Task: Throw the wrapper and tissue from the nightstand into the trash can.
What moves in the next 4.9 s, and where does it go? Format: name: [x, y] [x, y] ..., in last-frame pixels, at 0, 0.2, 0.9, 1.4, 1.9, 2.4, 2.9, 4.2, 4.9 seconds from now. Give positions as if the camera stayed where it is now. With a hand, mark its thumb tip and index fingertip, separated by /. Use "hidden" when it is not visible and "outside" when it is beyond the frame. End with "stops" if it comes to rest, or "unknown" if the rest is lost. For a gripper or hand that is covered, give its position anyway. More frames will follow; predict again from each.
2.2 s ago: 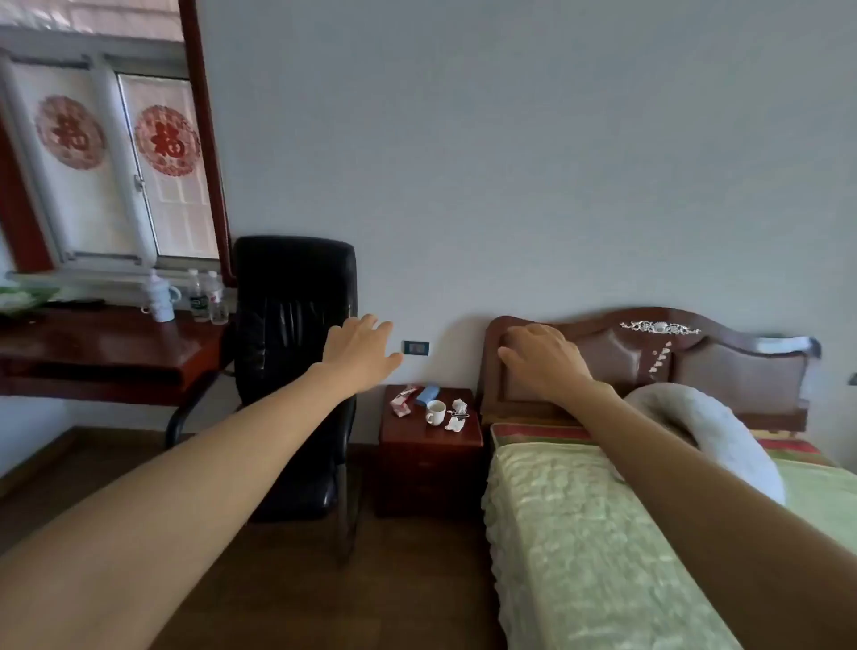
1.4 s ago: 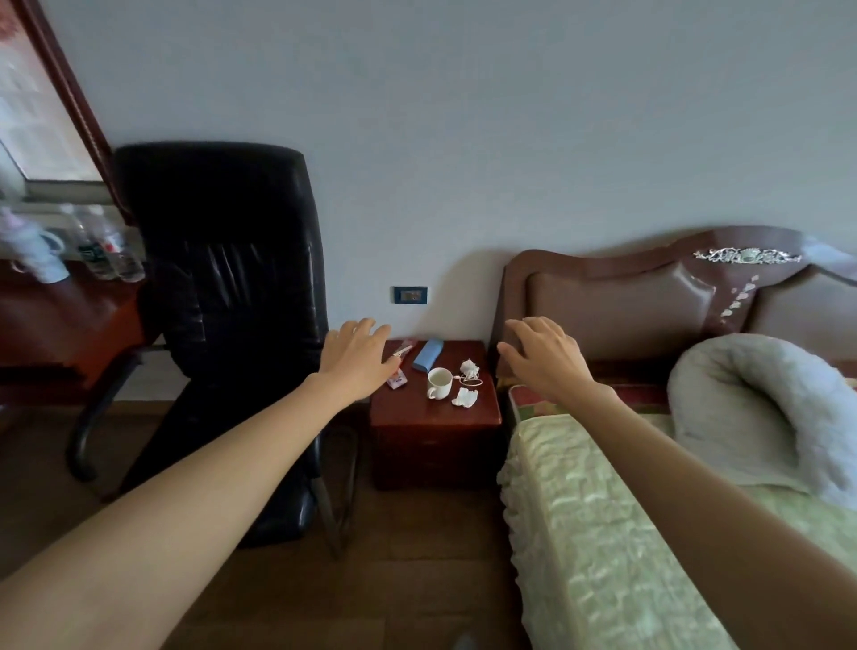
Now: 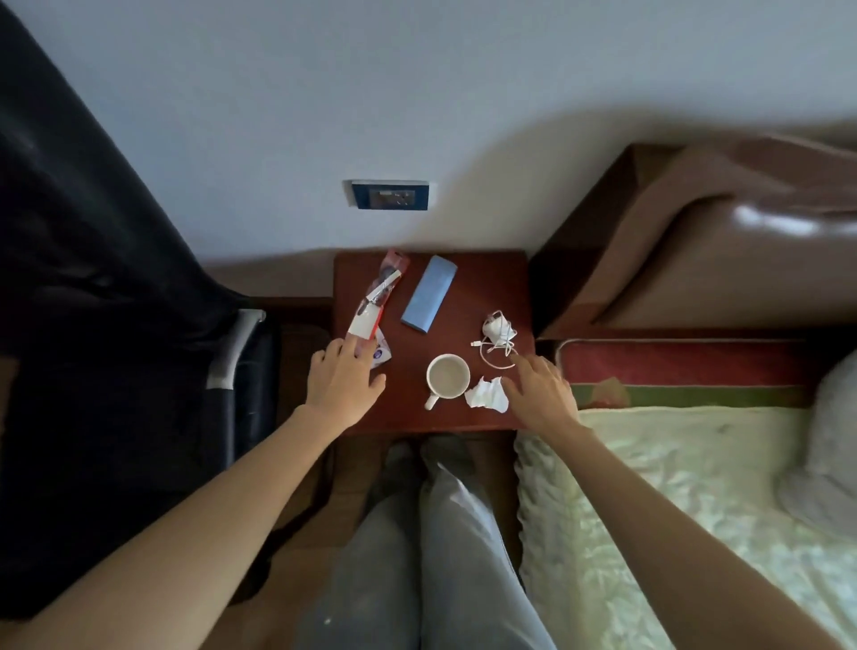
red and clear plastic wrapper: [378, 296] [378, 296] [378, 296] [386, 276] [389, 280] [437, 339] outside hidden hidden
crumpled white tissue: [487, 395] [487, 395] [485, 393] [493, 358] [497, 360] [546, 432] outside hidden hidden
left hand: [384, 371]/[372, 343] [389, 368]/[374, 340] [391, 354]/[382, 329] [389, 316]/[374, 283] [379, 305]/[374, 276] [415, 381]/[412, 338] outside/[547, 635] unknown
right hand: [505, 377]/[514, 353] [491, 383]/[499, 360] [483, 401]/[485, 386] [490, 361]/[497, 351] [495, 362]/[501, 349] [539, 435]/[555, 420] outside unknown

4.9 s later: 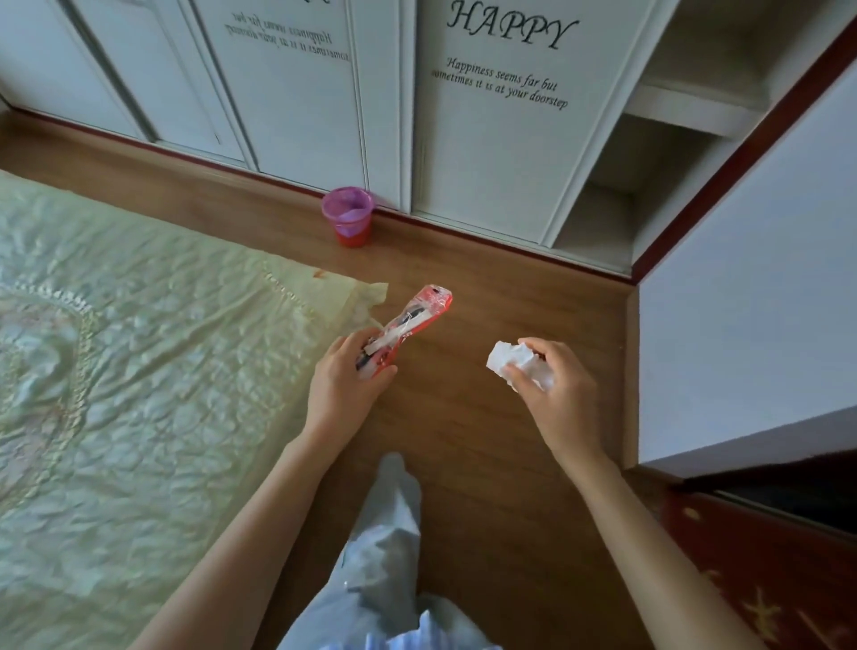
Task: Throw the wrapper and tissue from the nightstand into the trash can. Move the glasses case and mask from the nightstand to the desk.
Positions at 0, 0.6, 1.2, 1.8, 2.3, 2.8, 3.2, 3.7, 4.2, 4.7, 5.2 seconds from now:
red and clear plastic wrapper: [404, 327] [424, 180] [407, 120] [343, 105] [325, 122] [338, 184] [343, 209] [348, 216] stops
crumpled white tissue: [518, 363] [501, 199] [479, 113] [390, 95] [360, 109] [366, 164] [378, 187] [367, 184] [350, 207] stops
left hand: [394, 365]/[380, 328] [418, 192]/[408, 168] [412, 121]/[399, 106] [347, 94]/[334, 86] [325, 102]/[315, 103] [335, 168]/[327, 172] [341, 196]/[332, 197] [335, 192]/[327, 193] [333, 196]/[327, 198] [306, 160]/[298, 164] [284, 118]/[267, 122]
right hand: [509, 367]/[521, 344] [492, 182]/[502, 169] [475, 94]/[478, 85] [385, 74]/[386, 68] [352, 87]/[351, 84] [356, 148]/[352, 144] [368, 173]/[366, 169] [357, 170]/[355, 167] [345, 190]/[346, 187] [332, 152]/[329, 152] [294, 90]/[288, 94]

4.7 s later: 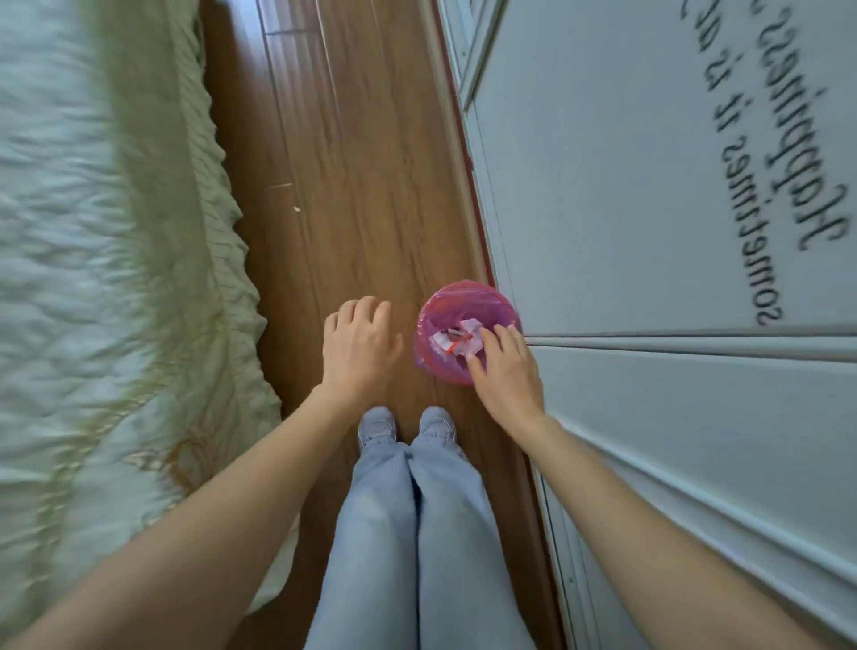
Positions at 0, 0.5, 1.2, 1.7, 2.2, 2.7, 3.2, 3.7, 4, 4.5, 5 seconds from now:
left hand: [394, 331]/[383, 308] [247, 414]/[210, 355] outside unknown
right hand: [473, 351]/[483, 327] [385, 376]/[399, 316] outside unknown

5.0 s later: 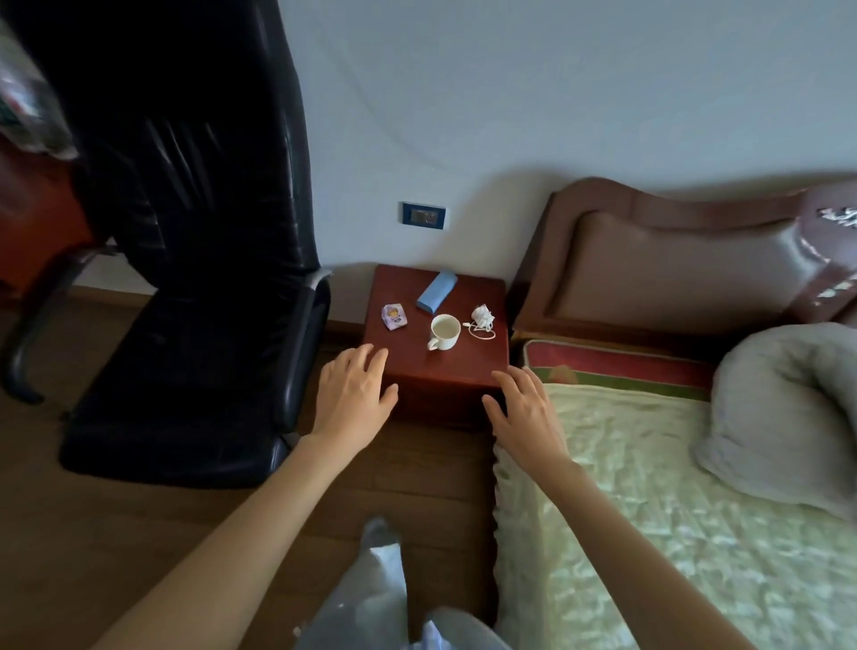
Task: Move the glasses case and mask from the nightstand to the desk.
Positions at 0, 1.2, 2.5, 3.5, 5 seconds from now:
blue glasses case: [437, 291] [437, 291] [442, 287] [432, 279] outside
white charger with cable: [482, 319] [482, 319] [482, 319] [479, 315] [207, 469]
left hand: [395, 385]/[380, 348] [398, 272]/[394, 258] [443, 302]/[440, 275] [430, 293]/[425, 267] outside
right hand: [488, 397]/[498, 374] [465, 281]/[471, 284] [473, 320]/[488, 312] [471, 318]/[484, 309] [217, 497]/[186, 452]

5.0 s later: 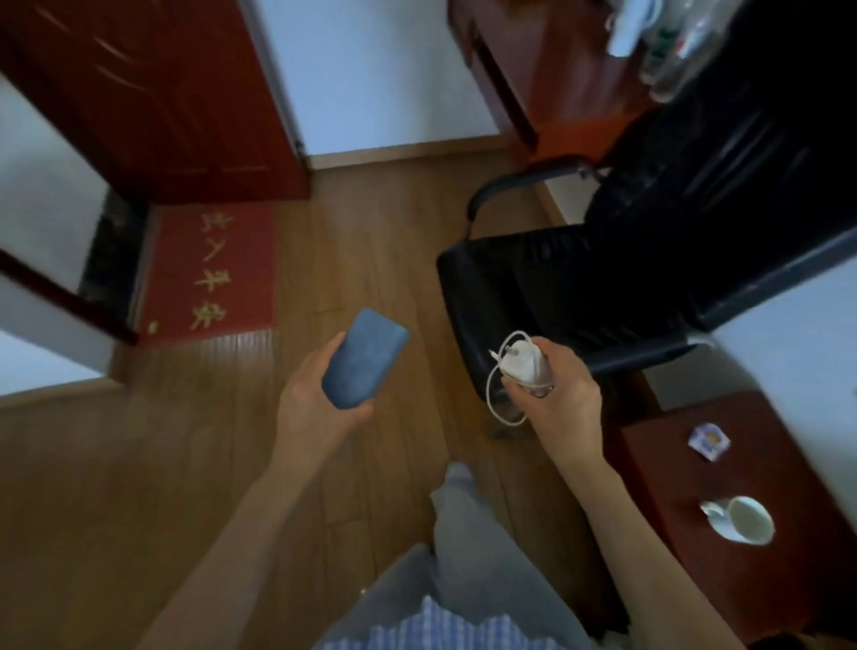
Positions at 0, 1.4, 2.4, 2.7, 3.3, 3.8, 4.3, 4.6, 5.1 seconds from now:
blue glasses case: [364, 358] [297, 27] outside outside outside [616, 52] [626, 80] stops
white charger with cable: [522, 365] [396, 61] [499, 2] [533, 2] [577, 16] [602, 51] [606, 67] [607, 67] [601, 61]
left hand: [372, 402]/[344, 336] [308, 57]/[295, 29] outside outside outside [596, 49]/[630, 49] [608, 74]/[642, 77] [608, 76]/[640, 77] [572, 59]/[597, 55]
right hand: [505, 384]/[529, 343] [384, 68]/[394, 40] outside outside [566, 7]/[589, 0] [593, 42]/[615, 37] [599, 57]/[622, 53] [600, 56]/[622, 53] [590, 50]/[612, 44]

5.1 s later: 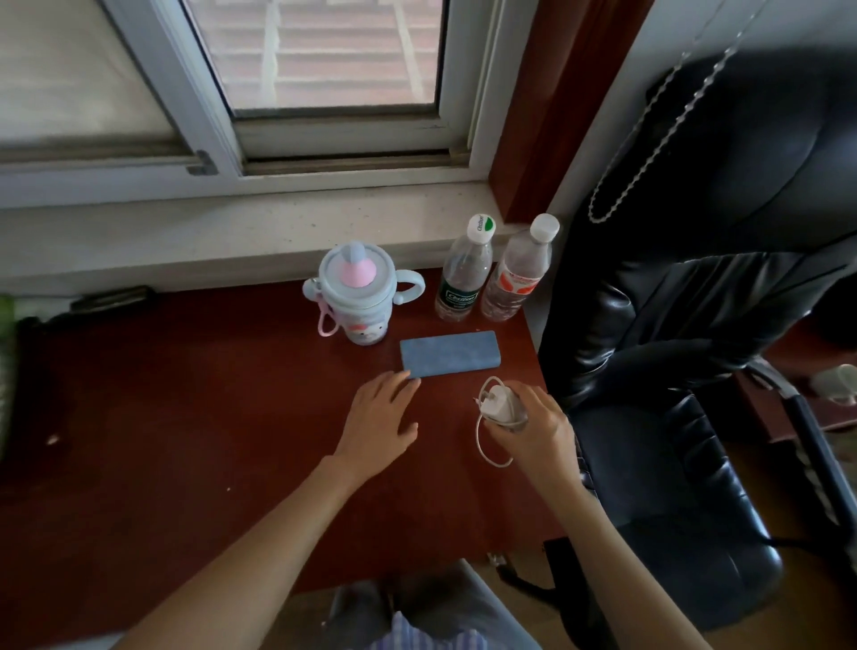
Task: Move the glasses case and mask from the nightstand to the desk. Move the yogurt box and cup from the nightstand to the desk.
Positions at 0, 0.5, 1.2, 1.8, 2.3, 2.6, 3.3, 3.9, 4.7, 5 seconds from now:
white charger with cable: [499, 406] [457, 427] [443, 408] [447, 411] [449, 413] [449, 413] hidden hidden hidden hidden
left hand: [412, 431]/[414, 386] [356, 510]/[347, 453] [349, 518]/[341, 459] [349, 519]/[341, 460] [391, 560]/[391, 508] outside/[501, 627] outside outside outside outside
right hand: [484, 423]/[503, 389] [441, 450]/[459, 414] [428, 423]/[445, 396] [439, 448]/[466, 405] [525, 569]/[547, 542] outside outside outside outside outside

